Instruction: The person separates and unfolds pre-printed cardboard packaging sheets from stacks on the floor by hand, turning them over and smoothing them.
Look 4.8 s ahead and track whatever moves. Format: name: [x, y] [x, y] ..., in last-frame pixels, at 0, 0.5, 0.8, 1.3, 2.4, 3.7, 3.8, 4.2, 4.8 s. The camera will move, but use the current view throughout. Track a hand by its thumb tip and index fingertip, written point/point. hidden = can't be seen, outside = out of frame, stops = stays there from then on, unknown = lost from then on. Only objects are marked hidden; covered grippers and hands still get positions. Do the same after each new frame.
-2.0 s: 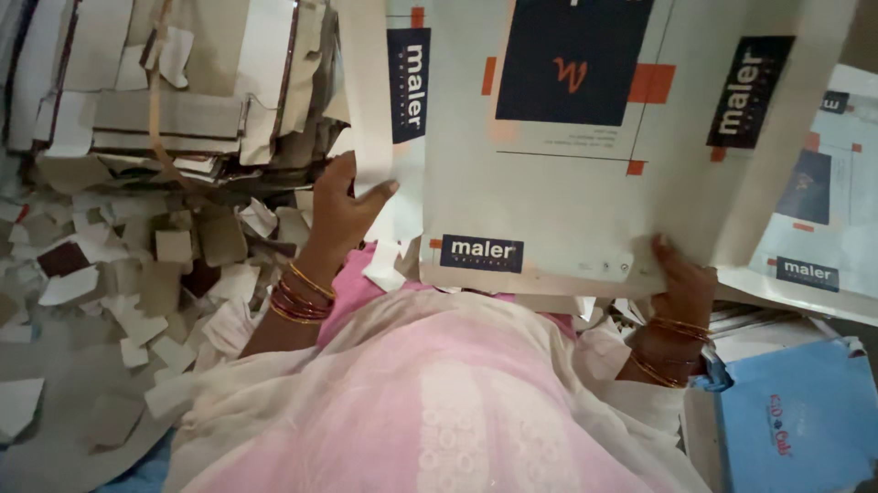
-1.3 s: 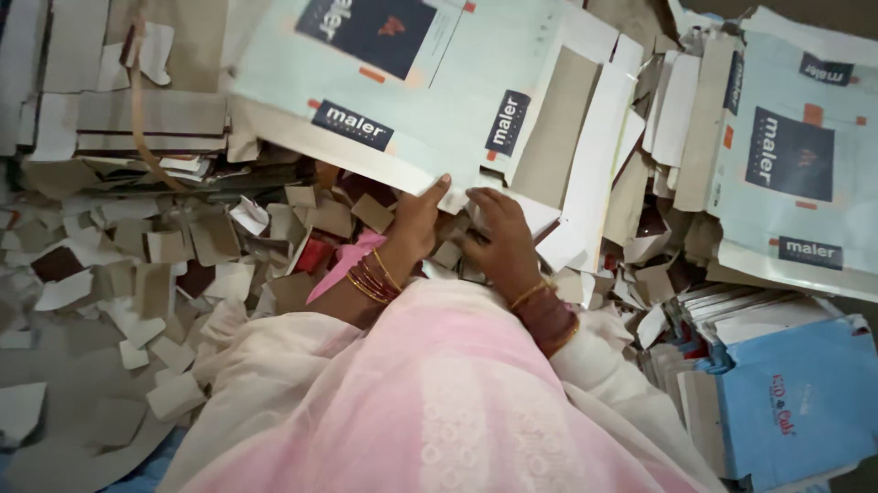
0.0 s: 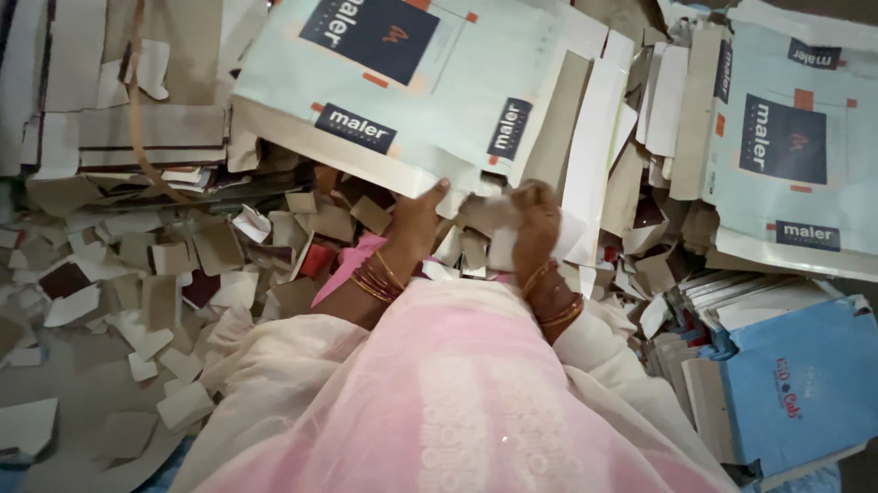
pale blue maler carton sheet: [398, 52] [402, 58] [406, 58] [410, 59] [427, 71] [416, 104] [421, 95] [476, 73] outside
left hand: [449, 185]/[446, 174] [452, 187]/[450, 174] [454, 189]/[453, 178] [457, 191]/[455, 177] [471, 201]/[474, 191] [355, 196]/[339, 169] [350, 192]/[338, 168] [368, 175]/[356, 147] [448, 202]/[452, 182]
right hand: [516, 195]/[512, 192] [487, 205]/[490, 185] [500, 207]/[495, 189] [499, 203]/[493, 192] [503, 232]/[496, 229] [549, 205]/[546, 180] [574, 194]/[562, 174] [605, 208]/[614, 189] [757, 168]/[744, 158]

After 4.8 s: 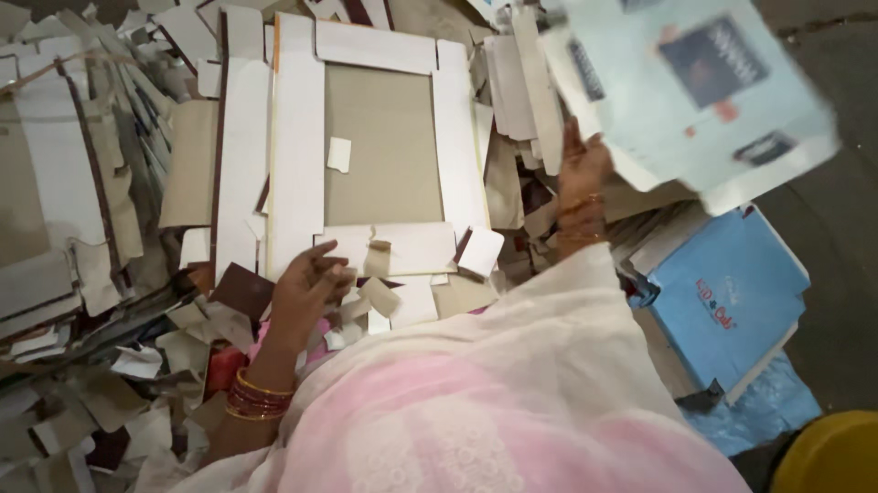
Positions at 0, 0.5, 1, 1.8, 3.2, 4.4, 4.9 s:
pale blue maler carton sheet: [697, 82] [648, 91] stops
yellow Zolfo carton sheet: [380, 148] [380, 148] [380, 148] [380, 148] [320, 203] [363, 197] [389, 99]
left hand: [337, 271]/[336, 248] [337, 270]/[336, 250] [334, 267]/[334, 248] [340, 263]/[340, 245] [314, 285]/[304, 245] [315, 307]/[314, 250] [150, 282]/[101, 274]
right hand: [604, 134]/[591, 128] [535, 73]/[510, 80] [508, 209]/[482, 219] [512, 242]/[490, 229] [400, 246]/[407, 218] [468, 212]/[476, 196] [480, 188]/[479, 169]

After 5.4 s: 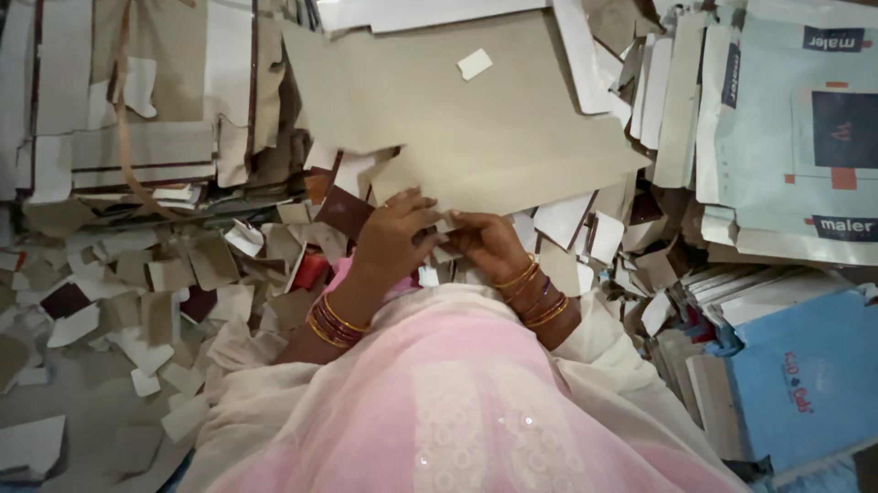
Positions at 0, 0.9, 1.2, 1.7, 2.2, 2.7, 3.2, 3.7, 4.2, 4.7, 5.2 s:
yellow Zolfo carton sheet: [466, 96] [469, 105] [462, 106] [462, 114] [473, 105] [580, 38] [457, 117] [461, 110] [455, 104] stops
white and orange cardboard flap: [398, 175] [408, 191] [397, 192] [393, 163] [307, 153] [301, 178] [293, 210] stops
white and yellow cardboard flap: hidden hidden hidden hidden hidden hidden [389, 233] [389, 233] [405, 226] [383, 210] [383, 205]
left hand: [437, 236]/[436, 214] [413, 211]/[421, 193] [392, 208]/[404, 193] [394, 170]/[377, 144] [304, 151]/[278, 117] [329, 187]/[308, 144] [351, 169]/[384, 149] [398, 178]/[386, 156] [386, 237]/[408, 222] [428, 251]/[422, 243] [417, 225]/[410, 219]
right hand: [460, 211]/[448, 214] [451, 207]/[439, 209] [453, 210]/[446, 219] [448, 216]/[441, 201] [473, 200]/[452, 195] [573, 173]/[584, 158] [583, 181]/[572, 171] [433, 256]/[436, 188] [439, 265]/[427, 195] [430, 248]/[416, 208] [433, 240]/[416, 212]

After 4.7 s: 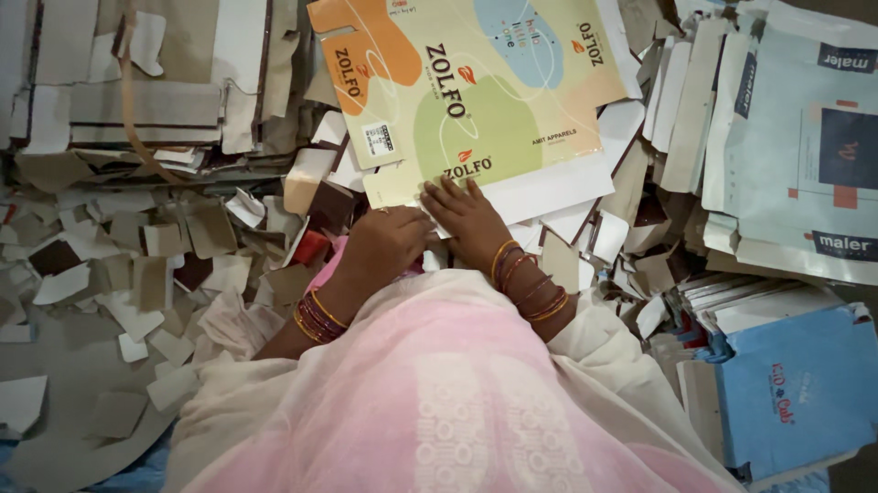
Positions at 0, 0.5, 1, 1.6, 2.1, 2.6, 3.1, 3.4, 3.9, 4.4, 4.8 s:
yellow Zolfo carton sheet: [473, 85] [477, 82] [476, 83] [477, 86] [498, 77] [489, 86] [473, 73] [472, 66] [578, 75] [524, 127] [496, 25]
white and yellow cardboard flap: [392, 194] [392, 188] [403, 193] [299, 98] [201, 175] stops
left hand: [433, 240]/[428, 231] [423, 212]/[417, 205] [390, 212]/[400, 193] [303, 95]/[286, 104] [330, 115]/[328, 101] [416, 164]/[407, 126] [387, 160]/[362, 137] [400, 177]/[396, 157] [464, 234]/[477, 189] [389, 158]/[423, 130] [381, 143]/[372, 130]
right hand: [434, 236]/[423, 194] [437, 228]/[422, 198] [439, 221]/[422, 191] [439, 228]/[422, 195] [536, 212]/[519, 190] [490, 281]/[504, 235] [584, 185]/[558, 162] [595, 182]/[630, 170] [582, 189]/[576, 169] [595, 239]/[586, 237] [702, 156]/[688, 122]

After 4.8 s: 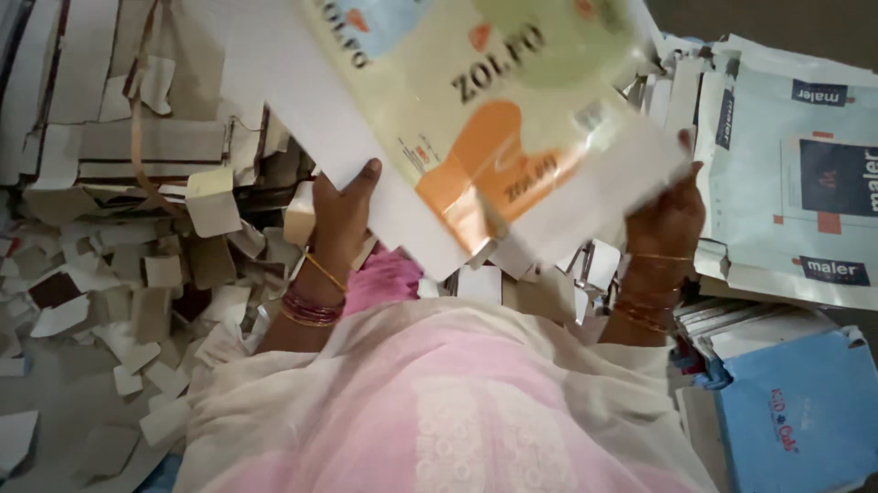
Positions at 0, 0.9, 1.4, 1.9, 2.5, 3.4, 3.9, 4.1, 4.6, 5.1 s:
yellow Zolfo carton sheet: [487, 62] [424, 95] [430, 99] [428, 98] [428, 99] [431, 101] [431, 100] [433, 96] [465, 102] [523, 97]
white and orange cardboard flap: hidden [475, 212] [479, 211] [477, 211] [469, 216] [485, 209] [518, 203] [343, 323] [329, 301] hidden
left hand: [384, 169]/[375, 157] [439, 218]/[437, 210] [441, 219]/[439, 213] [443, 219]/[438, 216] [429, 214]/[429, 207] [436, 217]/[436, 212] [427, 208]/[430, 203] [416, 200]/[432, 203] [414, 203]/[421, 194] [377, 186]/[343, 154]
right hand: [682, 175]/[667, 145] [460, 237]/[448, 221] [465, 241]/[450, 224] [457, 239]/[453, 228] [459, 234]/[453, 207] [483, 214]/[481, 194] [507, 207]/[504, 192] [447, 254]/[441, 228] [526, 197]/[529, 174] [550, 186]/[620, 148]

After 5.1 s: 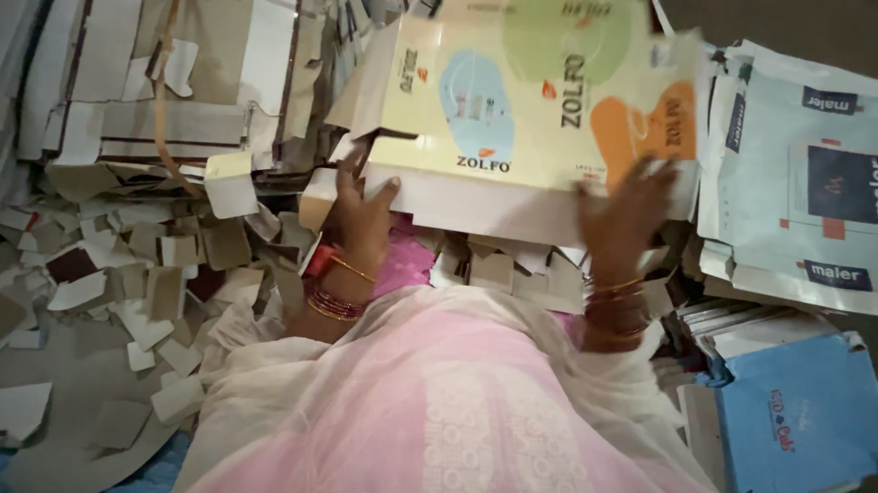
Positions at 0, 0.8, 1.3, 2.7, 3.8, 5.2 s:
yellow Zolfo carton sheet: [549, 93] [543, 116] [546, 112] [539, 119] stops
white and yellow cardboard flap: hidden [418, 181] [418, 183] [432, 196] [231, 206] [225, 202]
left hand: [397, 178]/[364, 145] [440, 218]/[442, 217] [439, 222]/[443, 217] [424, 200]/[437, 186] [324, 168]/[250, 174] [457, 237]/[460, 194]
right hand: [571, 184]/[646, 148] [459, 232]/[458, 219] [450, 230]/[461, 226] [466, 230]/[454, 192] [465, 222]/[459, 196] [468, 218]/[462, 194]

